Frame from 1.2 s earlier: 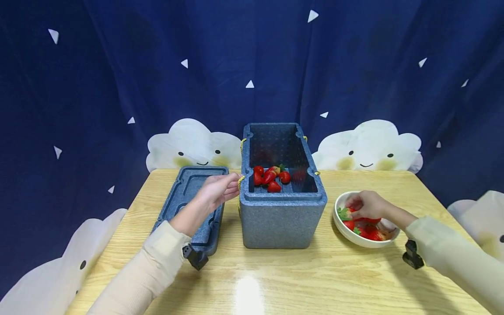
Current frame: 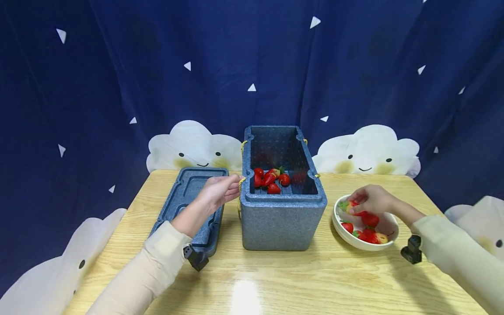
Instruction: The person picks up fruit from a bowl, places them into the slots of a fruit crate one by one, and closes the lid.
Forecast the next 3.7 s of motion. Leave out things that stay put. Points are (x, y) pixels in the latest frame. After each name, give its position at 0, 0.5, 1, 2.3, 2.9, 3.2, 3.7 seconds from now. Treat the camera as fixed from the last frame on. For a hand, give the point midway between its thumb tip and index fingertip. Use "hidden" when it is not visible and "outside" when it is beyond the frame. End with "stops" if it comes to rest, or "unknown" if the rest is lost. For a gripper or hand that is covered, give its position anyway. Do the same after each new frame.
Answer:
strawberry with large green leaves: (354, 208) (352, 202) (349, 194) (337, 171) (330, 159) (324, 151) (309, 138)
right hand: (350, 208) (348, 201) (344, 193) (336, 167) (328, 156) (322, 148) (308, 136)

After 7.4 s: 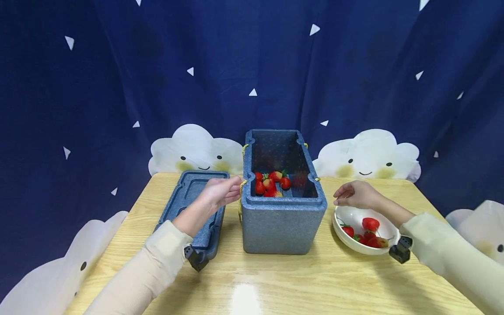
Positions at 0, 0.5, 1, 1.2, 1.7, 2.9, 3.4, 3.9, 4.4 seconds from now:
small red strawberry with thin stem: (347, 231) (347, 231) (347, 228) (345, 224) (346, 216) (334, 189) (327, 179) (326, 170) (323, 158)
right hand: (337, 201) (344, 225) (347, 230) (347, 225) (348, 214) (335, 187) (329, 176) (327, 167) (325, 157)

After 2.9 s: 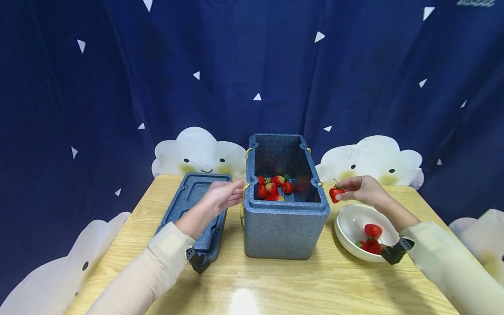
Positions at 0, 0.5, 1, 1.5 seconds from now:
small red strawberry with thin stem: (336, 194) (330, 184) (329, 175) (326, 163)
right hand: (338, 192) (332, 181) (330, 172) (328, 161)

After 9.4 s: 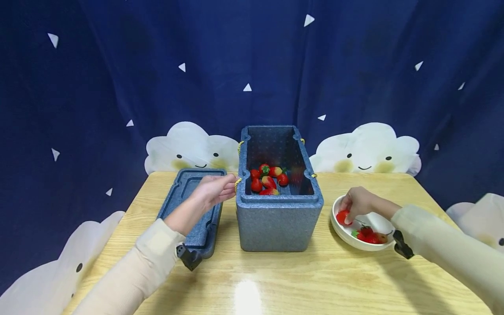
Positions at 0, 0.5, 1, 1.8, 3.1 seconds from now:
plump red strawberry: (343, 217) (345, 216) (342, 203) (332, 177) (317, 147)
right hand: (345, 218) (346, 217) (345, 203) (335, 177) (320, 146)

